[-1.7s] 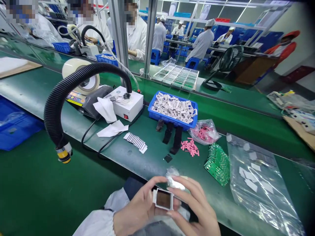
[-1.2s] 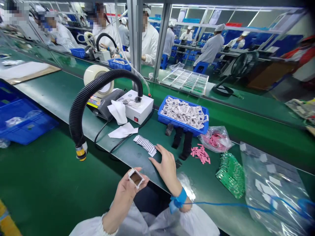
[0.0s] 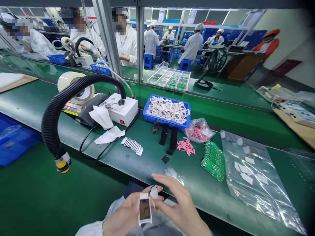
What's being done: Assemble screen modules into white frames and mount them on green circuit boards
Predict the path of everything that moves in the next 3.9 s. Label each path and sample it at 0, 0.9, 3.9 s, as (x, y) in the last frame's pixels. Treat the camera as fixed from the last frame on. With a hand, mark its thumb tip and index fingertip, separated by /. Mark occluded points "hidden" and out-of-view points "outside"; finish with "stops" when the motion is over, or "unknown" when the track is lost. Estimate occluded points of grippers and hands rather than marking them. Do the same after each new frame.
white plastic frame with screen: (145, 210) (132, 203) (76, 176)
white backlight sheet: (154, 193) (144, 192) (73, 189)
left hand: (138, 205)/(150, 202) (126, 197)/(139, 192) (72, 177)/(79, 170)
right hand: (154, 198)/(155, 184) (163, 190)/(161, 195) (78, 186)/(75, 187)

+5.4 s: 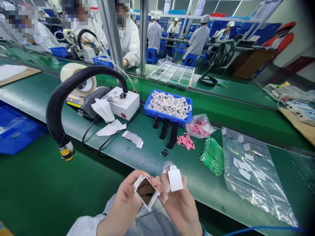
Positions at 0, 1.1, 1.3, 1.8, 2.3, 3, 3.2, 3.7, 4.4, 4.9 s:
white plastic frame with screen: (146, 192) (147, 197) (146, 197) (144, 192) (145, 192) (146, 189) (149, 187) (148, 190) (154, 189) (153, 185)
white backlight sheet: (175, 179) (176, 180) (176, 180) (182, 198) (158, 197) (146, 189) (149, 187) (148, 189) (154, 188) (153, 185)
pink connector strip: hidden hidden hidden hidden hidden hidden hidden hidden (185, 145) (176, 180)
left hand: (140, 191)/(147, 178) (139, 201)/(148, 183) (140, 203)/(148, 184) (140, 199)/(144, 180) (143, 203)/(145, 181) (143, 195)/(148, 179) (142, 184)/(149, 175) (141, 187)/(147, 178) (148, 187)/(154, 178) (148, 181)/(154, 174)
right hand: (182, 179)/(166, 182) (183, 174)/(170, 192) (183, 174)/(168, 192) (185, 211)/(181, 191) (158, 207)/(160, 196) (147, 224)/(145, 192) (166, 200)/(166, 178) (181, 146)/(186, 144) (185, 145)/(186, 145) (185, 174)/(182, 175)

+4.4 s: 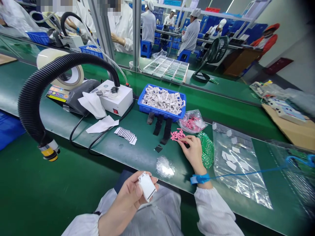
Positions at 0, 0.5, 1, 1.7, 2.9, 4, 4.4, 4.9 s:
white plastic frame with screen: (147, 186) (147, 183) (145, 186) (145, 189) (134, 205) (70, 171) (69, 160) (71, 159)
white backlight sheet: (147, 186) (147, 182) (145, 185) (145, 188) (135, 205) hidden hidden hidden
pink connector strip: (179, 140) (169, 176) (158, 188) (150, 196) (144, 206) hidden hidden hidden
left hand: (141, 185)/(147, 175) (141, 179)/(148, 171) (140, 185)/(147, 174) (140, 187)/(148, 178) (131, 215)/(133, 190) (67, 172)/(69, 166) (67, 160)/(68, 153) (66, 160)/(69, 151)
right hand: (179, 140)/(180, 140) (179, 169)/(176, 170) (169, 181)/(166, 183) (160, 190)/(157, 190) (140, 220)/(147, 192) (69, 143)/(75, 139) (69, 108)/(69, 111) (77, 126)/(84, 131)

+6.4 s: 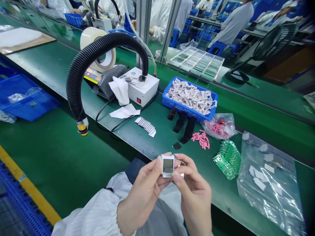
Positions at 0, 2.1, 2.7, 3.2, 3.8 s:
white plastic frame with screen: (168, 166) (185, 189) (168, 174) (170, 182) hidden
white backlight sheet: hidden (185, 189) (168, 173) hidden hidden
pink connector strip: hidden (188, 200) (170, 184) hidden hidden
green circuit board: hidden hidden (225, 166) (175, 176) (171, 181)
left hand: (162, 157)/(173, 155) (179, 183)/(190, 182) (164, 168)/(173, 164) (170, 179)/(178, 172) (170, 191)/(176, 180)
right hand: (172, 173)/(171, 176) (198, 203)/(200, 200) (229, 171)/(234, 176) (180, 184)/(182, 183) (176, 188)/(184, 181)

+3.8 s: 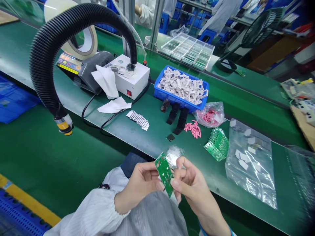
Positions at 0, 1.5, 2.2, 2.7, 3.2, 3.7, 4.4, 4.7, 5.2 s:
green circuit board: (165, 174) (165, 174) (250, 81) (234, 79) (221, 77) (221, 77) hidden hidden hidden
dark square film: (170, 138) (170, 138) (170, 138) (170, 138) (170, 138) (172, 138) (171, 140) (178, 154) (190, 157)
left hand: (165, 185)/(171, 173) (164, 186)/(168, 166) (161, 138)/(163, 137) unknown
right hand: (171, 181)/(178, 171) (168, 186)/(171, 177) (240, 89)/(232, 94) unknown

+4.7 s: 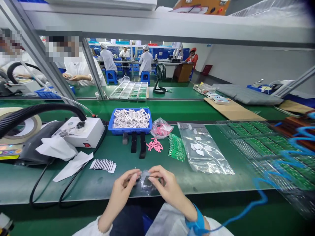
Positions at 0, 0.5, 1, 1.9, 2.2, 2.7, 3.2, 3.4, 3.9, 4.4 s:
dark square film: (146, 178) (162, 174) (163, 173) (165, 170) (163, 175) (157, 204) (158, 213) (158, 215) (157, 221) (157, 229)
small stack of dark screens: (125, 139) (125, 139) (124, 140) (140, 163) stops
left hand: (134, 174)/(138, 171) (128, 141)/(128, 133) (125, 142)/(125, 137) (142, 166)/(140, 154) (144, 170)/(139, 156) (153, 208)/(167, 197) (159, 226)/(163, 193) (160, 227)/(162, 193) (160, 233)/(161, 196) outside/(165, 215)
right hand: (150, 177)/(148, 174) (166, 172)/(164, 170) (166, 172)/(165, 170) (167, 169)/(167, 165) (165, 173)/(163, 171) (161, 194)/(161, 195) (161, 197)/(160, 203) (161, 199)/(160, 205) (159, 202)/(158, 207) (157, 210)/(157, 217)

